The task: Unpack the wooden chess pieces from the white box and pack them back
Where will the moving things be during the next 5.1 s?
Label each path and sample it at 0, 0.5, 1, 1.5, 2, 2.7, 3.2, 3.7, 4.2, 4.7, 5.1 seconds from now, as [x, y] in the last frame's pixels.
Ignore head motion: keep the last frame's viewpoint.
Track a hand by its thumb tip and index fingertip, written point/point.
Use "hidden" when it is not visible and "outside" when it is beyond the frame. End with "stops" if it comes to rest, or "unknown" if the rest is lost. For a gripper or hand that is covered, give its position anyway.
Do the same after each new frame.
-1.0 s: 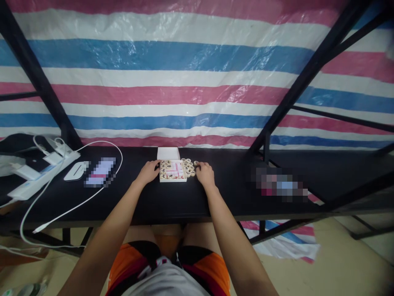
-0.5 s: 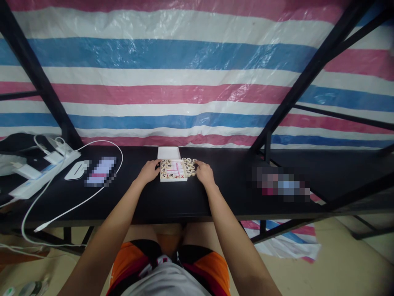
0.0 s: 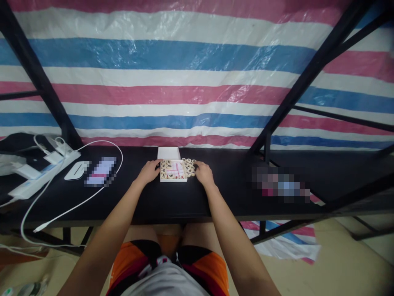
right hand: [200, 169]/[193, 163] [196, 164]/[194, 162] [194, 162]/[193, 160] [195, 164]/[192, 162] [194, 164]/[191, 160] [186, 162]/[183, 159] [187, 162]/[182, 159] [187, 162]/[183, 161] [170, 168]/[168, 164] [200, 167]/[199, 167] [199, 168]/[196, 164]

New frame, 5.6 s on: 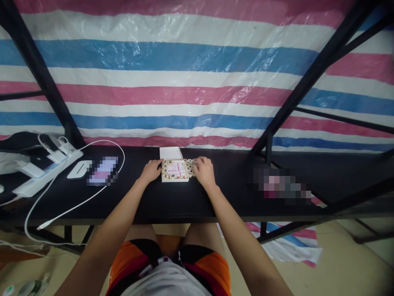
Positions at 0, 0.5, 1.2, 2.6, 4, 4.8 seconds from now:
right hand: [196, 164]/[193, 161] [172, 180]/[169, 173] [170, 186]/[168, 179] [209, 161]/[204, 166] [202, 169]/[198, 162] [197, 167]/[193, 163]

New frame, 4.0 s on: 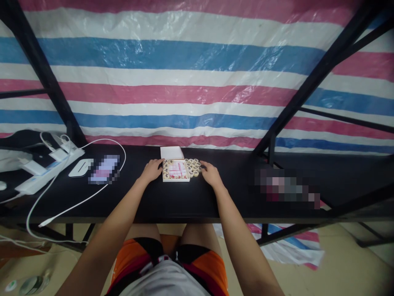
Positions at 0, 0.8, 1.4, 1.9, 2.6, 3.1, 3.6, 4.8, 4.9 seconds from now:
folded white paper chessboard with pink lines: [177, 169] [177, 169] [177, 169] [176, 167] [189, 161] [185, 167] [173, 169] [175, 172] [175, 172]
round wooden chess piece: hidden hidden hidden hidden hidden hidden hidden [187, 161] [201, 160]
right hand: [203, 169]/[199, 162] [198, 166]/[194, 163] [169, 186]/[164, 177] [168, 185]/[166, 178] [200, 162]/[196, 162] [193, 165]/[191, 165] [174, 181]/[166, 179] [188, 166]/[183, 162] [201, 161]/[198, 158]

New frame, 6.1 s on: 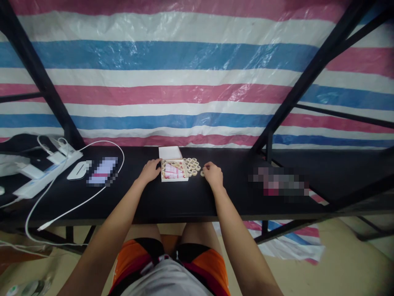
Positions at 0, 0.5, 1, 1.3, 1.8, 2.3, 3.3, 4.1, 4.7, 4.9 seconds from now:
folded white paper chessboard with pink lines: [174, 172] [174, 172] [174, 172] [172, 172] [171, 171] [173, 171] [168, 152] [170, 155] stops
round wooden chess piece: hidden hidden hidden hidden hidden hidden hidden hidden [187, 157] [207, 160]
left hand: [160, 168]/[161, 160] [159, 168]/[162, 160] [157, 165]/[161, 158] [161, 165]/[165, 162] [162, 165]/[166, 163] [162, 166]/[167, 162] [162, 153]/[163, 152] [163, 165]/[165, 164] [163, 165]/[165, 165] [166, 168]/[165, 165]
right hand: [205, 168]/[204, 167] [205, 167]/[202, 166] [186, 167]/[186, 163] [173, 180]/[174, 169] [176, 174]/[176, 171] [179, 171]/[176, 172] [175, 175]/[173, 171] [167, 182]/[165, 174] [189, 164]/[184, 160] [206, 161]/[203, 158]

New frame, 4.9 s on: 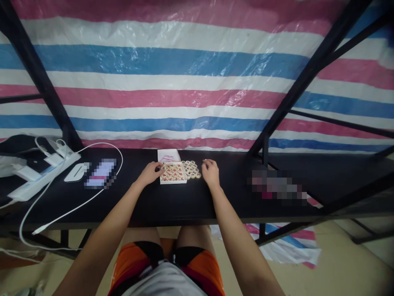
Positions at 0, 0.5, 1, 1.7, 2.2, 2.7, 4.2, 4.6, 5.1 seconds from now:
round wooden chess piece: [205, 163] [196, 165] hidden hidden hidden hidden hidden hidden hidden
round wooden chess piece: hidden hidden hidden [188, 165] [206, 168] [201, 167] stops
left hand: [164, 170]/[163, 168] [163, 171]/[162, 168] [165, 172]/[165, 168] [167, 168]/[168, 166] [162, 167]/[163, 163] [162, 167]/[163, 163] [168, 172]/[168, 172] [173, 176]/[173, 177] [167, 170]/[169, 170]
right hand: [204, 164]/[201, 160] [196, 163]/[192, 163] [188, 167]/[186, 164] [188, 167]/[187, 164] [206, 170]/[207, 168] [203, 169]/[202, 168] [177, 175]/[174, 172] [175, 178]/[173, 176] [176, 178]/[176, 176]

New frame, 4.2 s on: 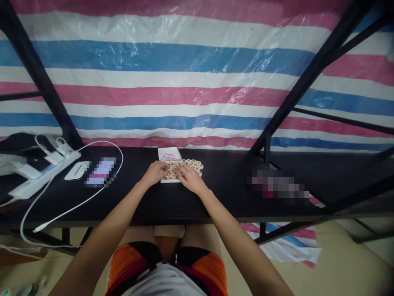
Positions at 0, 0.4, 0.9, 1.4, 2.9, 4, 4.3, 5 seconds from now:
round wooden chess piece: hidden hidden [177, 174] [205, 169] hidden hidden hidden hidden
left hand: [169, 171]/[169, 170] [173, 174]/[174, 175] [168, 168]/[170, 168] [166, 167]/[169, 166] [178, 176]/[182, 171] [162, 167]/[165, 165] stops
right hand: [178, 174]/[174, 170] [176, 176]/[174, 174] [177, 176]/[177, 175] [206, 168]/[207, 168] [180, 174]/[177, 169] [208, 169]/[208, 170] [208, 169]/[207, 169] [204, 164]/[201, 164]

